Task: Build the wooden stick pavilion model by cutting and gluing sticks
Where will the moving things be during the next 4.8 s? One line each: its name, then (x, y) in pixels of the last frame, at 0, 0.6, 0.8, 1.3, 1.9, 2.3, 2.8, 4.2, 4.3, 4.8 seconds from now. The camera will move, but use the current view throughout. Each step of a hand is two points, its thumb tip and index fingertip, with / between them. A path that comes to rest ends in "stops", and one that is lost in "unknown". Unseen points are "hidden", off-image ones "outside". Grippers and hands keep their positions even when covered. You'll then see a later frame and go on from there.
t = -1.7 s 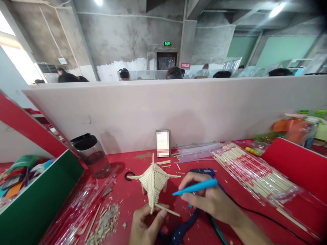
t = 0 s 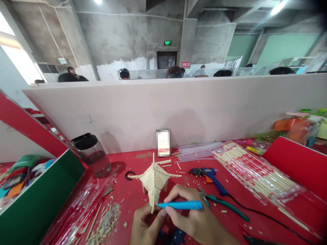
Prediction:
blue marker pen: (180, 205) (181, 205) (181, 203) (182, 203) (199, 199) (197, 207) outside outside outside outside
short wooden stick: (161, 208) (161, 208) (161, 207) (162, 207) (168, 209) (166, 210) outside outside outside outside
left hand: (167, 209)/(169, 215) (167, 209)/(169, 216) (167, 209)/(169, 216) (167, 209)/(169, 215) (166, 209)/(167, 210) (165, 209)/(167, 212) outside outside outside outside
right hand: (168, 207)/(166, 207) (169, 207)/(167, 207) (169, 206)/(168, 207) (170, 205)/(169, 205) (195, 201)/(186, 204) (193, 205)/(186, 210) (193, 226)/(185, 219) (203, 238)/(183, 229) (203, 244)/(182, 232) outside/(176, 231)

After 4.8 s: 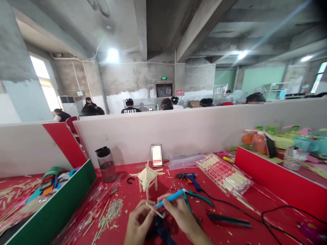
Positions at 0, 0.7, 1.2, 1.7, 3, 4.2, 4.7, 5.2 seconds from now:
blue marker pen: (171, 198) (169, 173) (165, 183) (168, 188) stops
dark blue cutting pliers: (162, 230) (162, 230) (162, 230) (162, 230) (162, 230) (160, 224) (155, 220) (154, 221)
short wooden stick: (154, 210) (147, 203) (145, 203) (147, 203) (154, 208) (144, 194) (140, 196) (148, 197)
left hand: (156, 209)/(158, 215) (147, 201)/(149, 209) (146, 202)/(149, 206) (148, 203)/(151, 207) (148, 208)/(149, 216) (137, 198)/(138, 202) (137, 197)/(139, 201) (141, 202)/(144, 205)
right hand: (162, 199)/(158, 201) (166, 180)/(167, 183) (164, 189)/(165, 189) (161, 198)/(158, 194) (162, 206)/(160, 213) (162, 233)/(160, 219) (155, 216)/(153, 229) (153, 215)/(151, 228)

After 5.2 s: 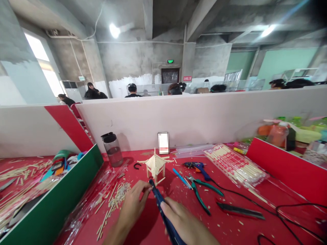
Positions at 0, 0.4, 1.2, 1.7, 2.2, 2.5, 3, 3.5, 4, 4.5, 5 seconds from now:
dark blue cutting pliers: (162, 206) (161, 205) (160, 205) (160, 204) (159, 204) (157, 204) (157, 203) (157, 203) (156, 204) (155, 209) (153, 209)
short wooden stick: (156, 183) (155, 182) (154, 182) (154, 182) (153, 182) (152, 183) (153, 181) (153, 181) (153, 183) (147, 184) (142, 185)
left hand: (149, 188)/(152, 191) (149, 187)/(153, 190) (145, 187)/(149, 191) (146, 187)/(150, 192) (145, 187)/(149, 192) (144, 188)/(147, 192) (144, 187)/(148, 189) (144, 187)/(149, 190) (144, 187)/(147, 191) (143, 189)/(146, 196) (142, 189)/(145, 197)
right hand: (163, 201)/(160, 213) (162, 202)/(159, 211) (161, 204)/(157, 205) (161, 203)/(157, 207) (161, 205)/(157, 205) (159, 214)/(156, 202) (158, 201)/(156, 201) (159, 202)/(156, 200) (158, 202)/(155, 204) (156, 213)/(152, 211) (151, 212)/(151, 207)

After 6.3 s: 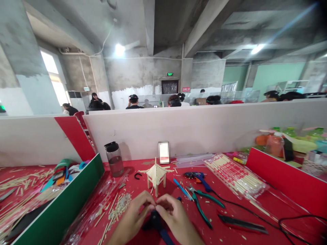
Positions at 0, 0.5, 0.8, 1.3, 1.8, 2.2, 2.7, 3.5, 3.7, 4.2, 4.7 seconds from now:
short wooden stick: (155, 205) (157, 190) (158, 187) stops
left hand: (153, 203)/(153, 210) (153, 187)/(153, 192) (150, 174)/(149, 181) (156, 178)/(151, 183) (156, 179)/(153, 185) stops
right hand: (156, 206)/(156, 207) (159, 190)/(161, 191) (159, 185)/(162, 187) (158, 183)/(162, 187) (159, 184)/(162, 188) (159, 182)/(163, 187) (159, 184)/(162, 189) stops

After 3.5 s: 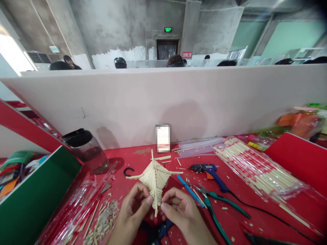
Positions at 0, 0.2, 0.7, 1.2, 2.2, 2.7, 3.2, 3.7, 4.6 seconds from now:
right hand: (160, 204)/(161, 204) (159, 205)/(162, 204) (158, 208)/(164, 204) (159, 206)/(162, 206) (158, 207)/(160, 207) stops

